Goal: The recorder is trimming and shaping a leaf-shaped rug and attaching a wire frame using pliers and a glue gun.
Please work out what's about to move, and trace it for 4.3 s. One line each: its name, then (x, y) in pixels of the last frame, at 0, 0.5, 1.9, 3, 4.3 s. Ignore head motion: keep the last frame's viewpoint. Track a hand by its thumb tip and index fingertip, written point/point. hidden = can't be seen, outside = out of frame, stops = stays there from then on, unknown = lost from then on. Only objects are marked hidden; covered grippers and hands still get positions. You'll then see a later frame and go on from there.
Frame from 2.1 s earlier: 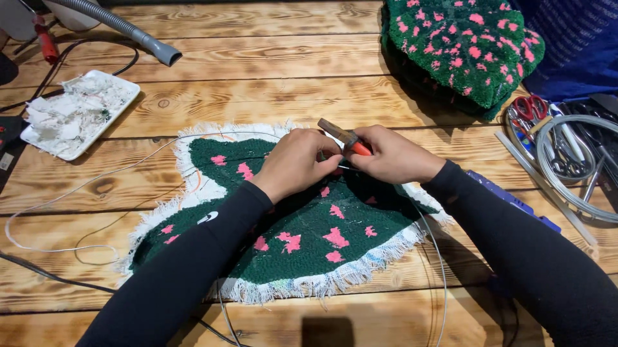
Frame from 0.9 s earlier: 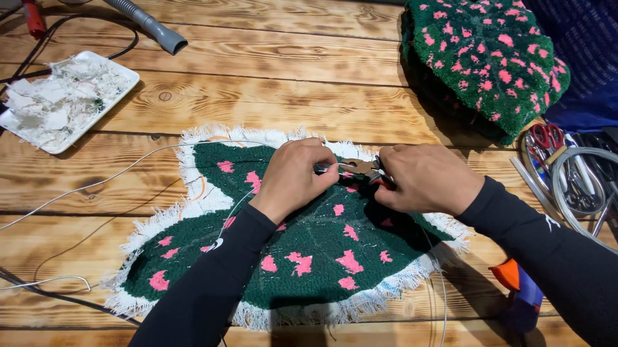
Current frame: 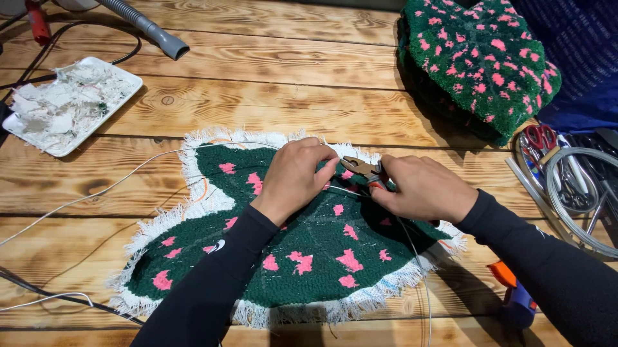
red-handled pliers: (371, 173) (370, 180) (382, 167) (392, 160) (400, 171)
long thin bent wire: (338, 162) (338, 159) (348, 157) (363, 138) (369, 185)
left hand: (336, 163)/(333, 160) (336, 155)/(333, 154) (346, 151)/(343, 149) (335, 138)/(333, 134) (386, 225)/(372, 161)
right hand: (374, 191)/(392, 178) (360, 193)/(373, 193) (361, 171)/(369, 183) (376, 147)/(372, 151) (380, 165)/(376, 174)

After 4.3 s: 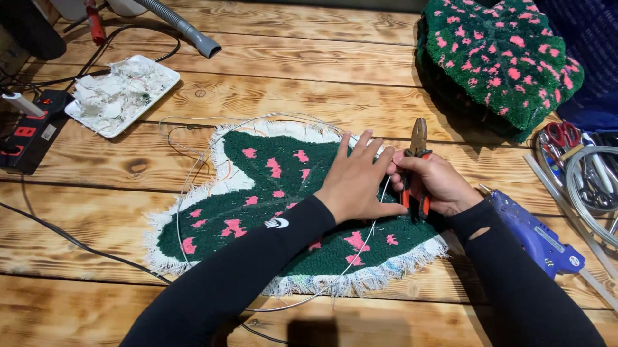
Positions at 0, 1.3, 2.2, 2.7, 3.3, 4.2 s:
red-handled pliers: (417, 162) (420, 167) (426, 163) (434, 162) (432, 150) (457, 137)
long thin bent wire: (386, 173) (386, 177) (367, 190) (363, 192) (362, 204) (337, 186)
left hand: (402, 212)/(390, 149) (391, 189)/(381, 183) (406, 259)/(389, 251) (145, 91)/(152, 93) (192, 93)/(209, 97) (152, 160)/(158, 162)
right hand: (398, 156)/(394, 164) (396, 177)/(393, 178) (405, 164)/(399, 167) (412, 162)/(406, 165) (412, 148)/(407, 156) (453, 119)/(444, 118)

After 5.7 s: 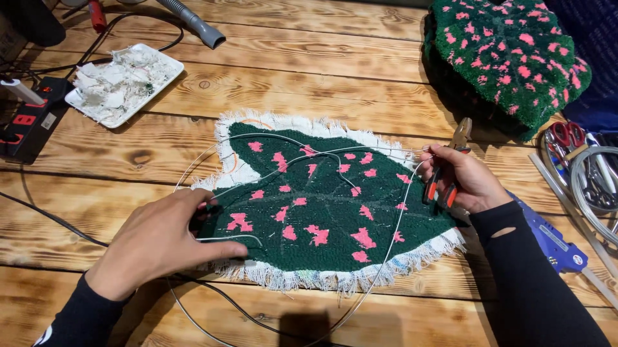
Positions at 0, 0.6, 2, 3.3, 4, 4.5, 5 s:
red-handled pliers: (450, 162) (445, 162) (452, 173) (471, 174) (458, 174) (458, 166) (478, 197)
long thin bent wire: (338, 150) (325, 116) (321, 141) (330, 133) (333, 152) (323, 129) (324, 137)
left hand: (239, 249)/(206, 204) (223, 194)/(181, 166) (238, 120)/(227, 90) (81, 128)/(86, 154) (211, 171)/(215, 182) (212, 149)/(207, 145) (216, 145)/(219, 141)
right hand: (436, 144)/(428, 151) (436, 143)/(418, 152) (437, 160)/(422, 170) (465, 153)/(457, 159) (444, 154)/(435, 161) (449, 145)/(439, 151) (475, 175)/(464, 176)

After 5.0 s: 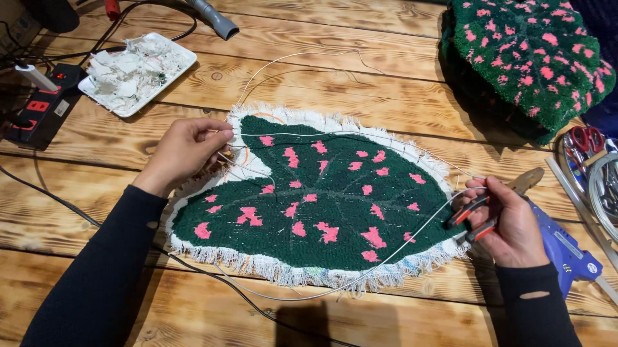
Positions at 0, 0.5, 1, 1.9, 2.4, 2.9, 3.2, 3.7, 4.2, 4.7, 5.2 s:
red-handled pliers: (495, 201) (506, 211) (489, 218) (477, 215) (470, 214) (474, 212) (479, 208) (480, 199) (473, 196) stops
long thin bent wire: (338, 133) (347, 133) (348, 136) (343, 136) (343, 136) (346, 137) (350, 138) (357, 137) (358, 136) (357, 135) (351, 135)
left hand: (229, 137)/(231, 133) (239, 129)/(241, 119) (240, 129)/(239, 121) (239, 130)/(240, 122) (268, 177)/(239, 132) (266, 177)/(240, 138) (267, 179)/(239, 136) (268, 177)/(239, 140) (267, 177)/(236, 141) (269, 176)/(240, 137) (270, 175)/(242, 125)
right hand: (493, 178)/(481, 179) (482, 204)/(470, 212) (462, 226)/(453, 220) (455, 226)/(442, 208) (456, 230)/(439, 206) (452, 228)/(437, 202) (454, 223)/(441, 204) (461, 218)/(454, 206) (456, 218)/(458, 202) stops

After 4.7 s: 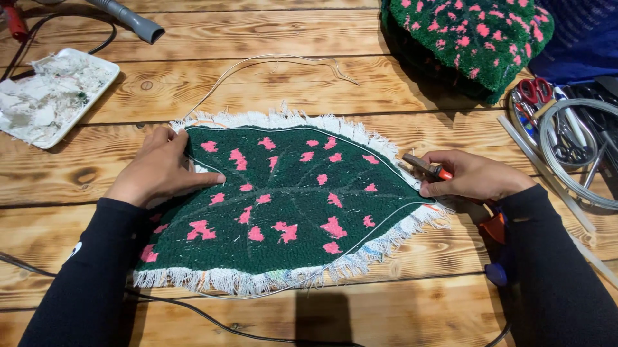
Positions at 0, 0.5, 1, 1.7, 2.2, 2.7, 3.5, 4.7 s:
left hand: (220, 185)/(184, 147) (221, 184)/(183, 135) (209, 165)/(180, 140) (204, 161)/(182, 132) (203, 162)/(182, 130) (202, 161)/(184, 131) (221, 185)/(184, 137) (222, 186)/(183, 140)

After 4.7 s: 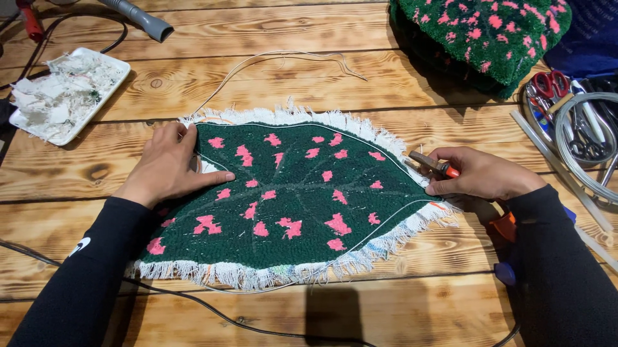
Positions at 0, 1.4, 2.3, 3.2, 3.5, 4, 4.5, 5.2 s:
red-handled pliers: (437, 166) (438, 163) (429, 170) (430, 174) (430, 174) (431, 176) (427, 175) (426, 177)
left hand: (229, 182)/(192, 136) (223, 181)/(196, 133) (192, 154)/(190, 128) (187, 148)/(190, 129) (186, 145)/(189, 131) (187, 144)/(189, 130) (191, 147)/(201, 116) (190, 145)/(177, 135)
right hand: (423, 190)/(427, 179) (426, 194)/(435, 171) (418, 195)/(429, 175) (417, 197)/(425, 183) (417, 198)/(424, 184) (416, 197)/(418, 176) (415, 198)/(423, 192) (417, 197)/(426, 189)

